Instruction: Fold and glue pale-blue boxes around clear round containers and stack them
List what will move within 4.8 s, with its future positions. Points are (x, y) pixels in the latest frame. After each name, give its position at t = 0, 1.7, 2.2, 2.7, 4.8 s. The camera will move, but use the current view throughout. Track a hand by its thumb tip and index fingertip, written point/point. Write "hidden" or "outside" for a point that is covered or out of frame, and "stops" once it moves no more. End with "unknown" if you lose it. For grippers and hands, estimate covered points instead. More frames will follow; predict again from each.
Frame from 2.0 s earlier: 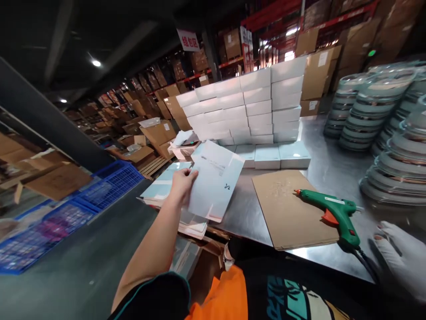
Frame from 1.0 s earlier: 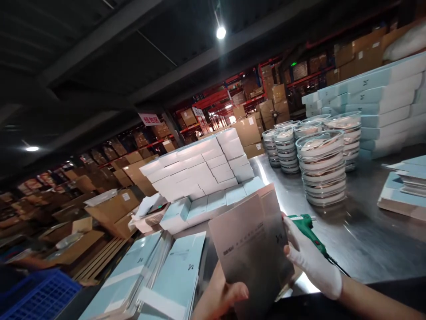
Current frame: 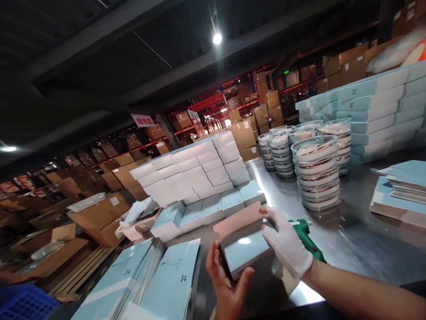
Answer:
pale-blue cardboard box: (246, 251) (251, 244) (254, 264) (266, 260) (262, 179)
green hot glue gun: (303, 233) (291, 228) (290, 236) (303, 245) (303, 245)
clear round container: (315, 148) (315, 148) (315, 148) (315, 148) (304, 156)
left hand: (243, 266)/(216, 243) (249, 245)/(238, 233) (224, 238)/(222, 228) (244, 242)/(241, 233) (261, 210)/(257, 200)
right hand: (258, 223)/(256, 212) (276, 237)/(284, 241) (284, 220)/(288, 229) (265, 223)/(260, 209) (299, 161)/(300, 164)

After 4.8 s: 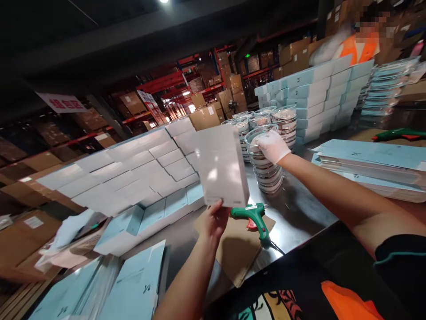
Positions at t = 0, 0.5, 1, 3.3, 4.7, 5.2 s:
pale-blue cardboard box: (222, 167) (238, 139) (248, 146) (220, 244) (219, 237) (221, 237)
green hot glue gun: (253, 218) (253, 218) (253, 218) (253, 218) (242, 236) (256, 208)
clear round container: (261, 140) (269, 138) (269, 134) hidden hidden hidden
left hand: (222, 198)/(219, 189) (237, 166)/(241, 160) (245, 176)/(246, 165) (202, 252)/(205, 237) (214, 244)/(208, 232) (215, 243)/(208, 232)
right hand: (256, 145)/(257, 148) (265, 143)/(258, 145) (268, 129)/(264, 131) (228, 221)/(224, 211) (240, 244)/(245, 248) (252, 220)/(258, 223)

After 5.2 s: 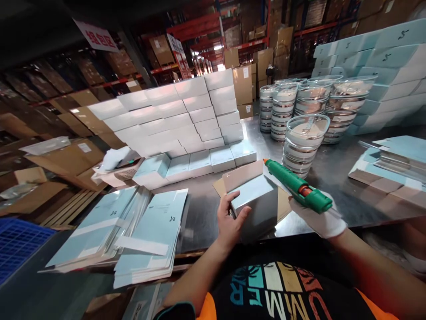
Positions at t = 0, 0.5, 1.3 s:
left hand: (248, 206)/(239, 194) (242, 204)/(234, 194) (239, 204)/(235, 194)

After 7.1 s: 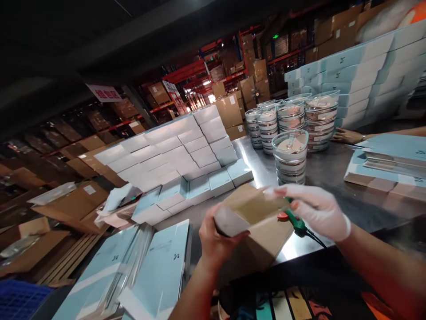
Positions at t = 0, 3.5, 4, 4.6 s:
pale-blue cardboard box: (246, 213) (242, 228) (248, 220) (249, 225)
green hot glue gun: (295, 220) (276, 204) (295, 228) (295, 228)
left hand: (241, 225)/(218, 207) (213, 213)/(214, 206) (234, 222)/(229, 212) (241, 235)/(243, 221)
right hand: (282, 202)/(269, 191) (273, 193)/(277, 203) (255, 209)/(252, 188) (268, 224)/(255, 219)

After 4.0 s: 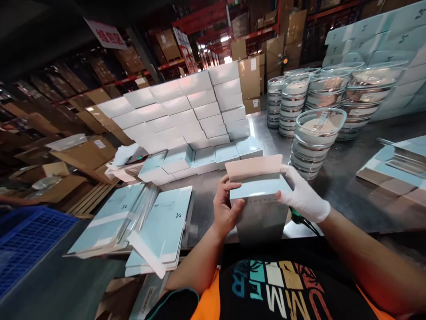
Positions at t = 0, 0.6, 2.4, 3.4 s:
pale-blue cardboard box: (258, 200) (260, 205) (254, 222) (250, 203)
clear round container: (320, 125) (320, 125) (297, 187) hidden
left hand: (243, 200)/(238, 188) (250, 213)/(255, 200) (249, 214)/(233, 192) (241, 208)/(233, 191)
right hand: (269, 190)/(267, 168) (280, 208)/(267, 200) (301, 170)/(292, 169) (261, 180)/(264, 167)

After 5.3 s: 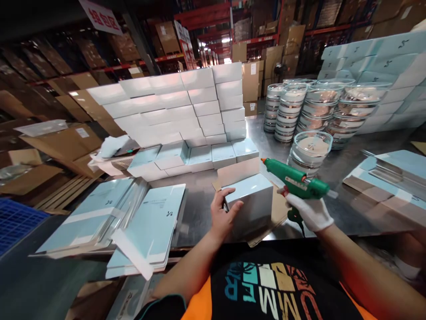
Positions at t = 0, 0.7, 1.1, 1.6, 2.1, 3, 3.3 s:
pale-blue cardboard box: (248, 198) (246, 199) (250, 201) (245, 208) (252, 208) (204, 147) (198, 148)
left hand: (241, 200)/(234, 191) (235, 201)/(232, 191) (237, 203)/(228, 191) (242, 215)/(252, 208) (240, 218)/(249, 208) (195, 151)/(197, 154) (191, 152)/(192, 155)

